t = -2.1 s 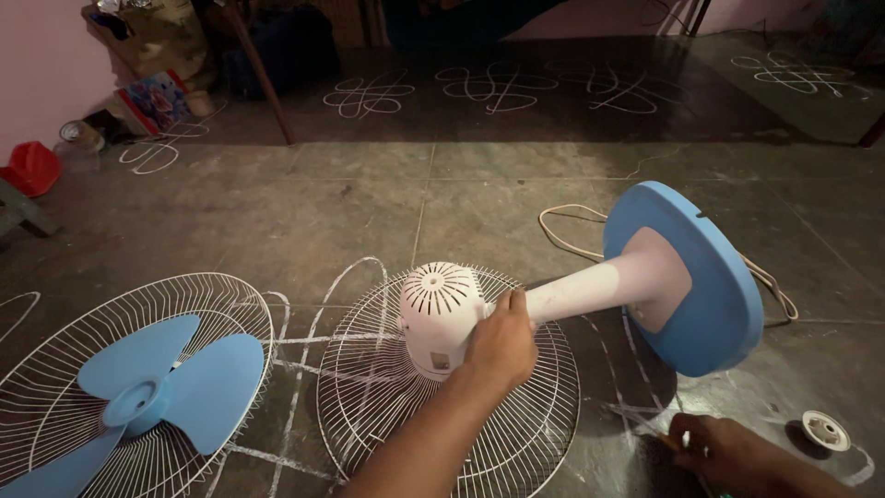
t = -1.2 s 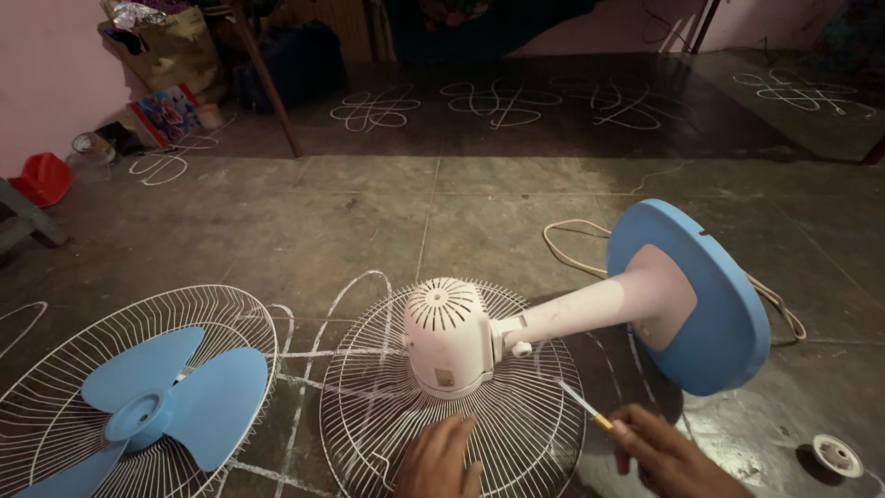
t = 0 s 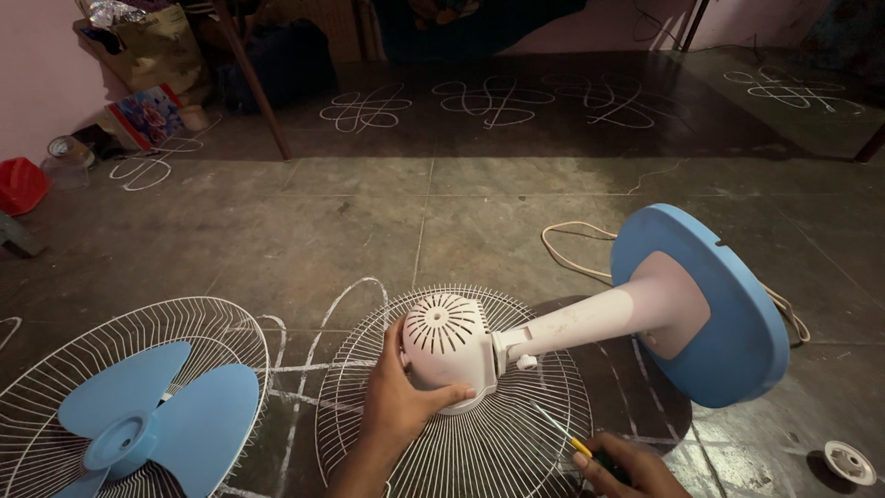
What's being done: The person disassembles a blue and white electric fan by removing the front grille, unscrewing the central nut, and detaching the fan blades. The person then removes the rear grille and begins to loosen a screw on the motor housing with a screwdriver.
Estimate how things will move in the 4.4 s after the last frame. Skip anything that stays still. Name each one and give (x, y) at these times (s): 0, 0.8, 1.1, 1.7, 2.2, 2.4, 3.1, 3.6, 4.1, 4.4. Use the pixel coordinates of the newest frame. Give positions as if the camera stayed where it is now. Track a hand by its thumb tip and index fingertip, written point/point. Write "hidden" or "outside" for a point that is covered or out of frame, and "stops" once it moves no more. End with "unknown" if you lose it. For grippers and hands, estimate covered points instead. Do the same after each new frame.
green and yellow screwdriver: (586, 452) (586, 459) (583, 449) (563, 436) (551, 444) (552, 442) (555, 440) (566, 443) (570, 443) (571, 437)
left hand: (471, 394)/(406, 313) (459, 382)/(397, 313) (468, 388)/(407, 317) (505, 383)/(500, 366) (518, 361)/(512, 337) (521, 355)/(512, 332) (517, 366)/(513, 334) (512, 375)/(513, 325) (508, 370)/(479, 303) (505, 376)/(479, 312)
right hand: (581, 460)/(582, 460) (580, 463)/(588, 459) (578, 454)/(584, 454) (563, 431)/(553, 450) (562, 441)/(531, 433) (568, 433)/(535, 435) (537, 449)/(561, 447) (580, 434)/(562, 450) (566, 453)/(578, 451) (569, 449)/(577, 451)

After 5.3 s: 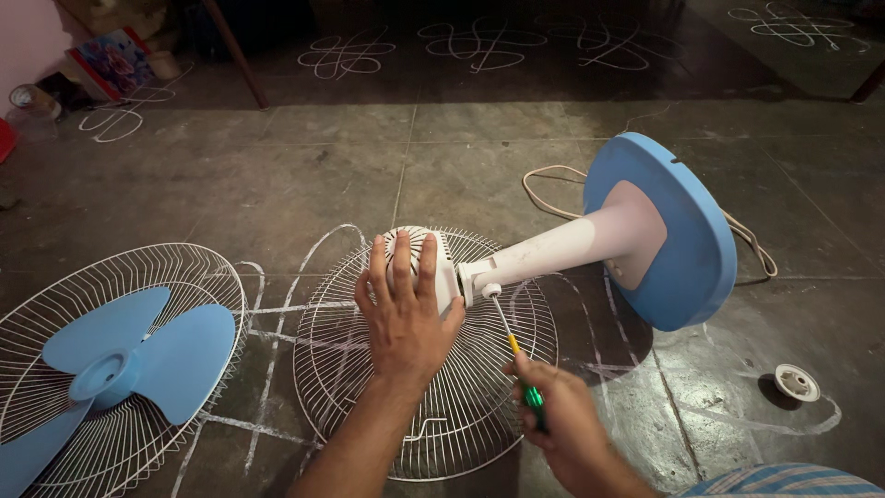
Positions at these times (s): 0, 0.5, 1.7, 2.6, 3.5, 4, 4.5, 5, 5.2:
right hand: (519, 359)/(507, 372) (514, 367)/(527, 366) (535, 357)/(520, 367) (526, 357)/(522, 376) (521, 361)/(532, 369) stops

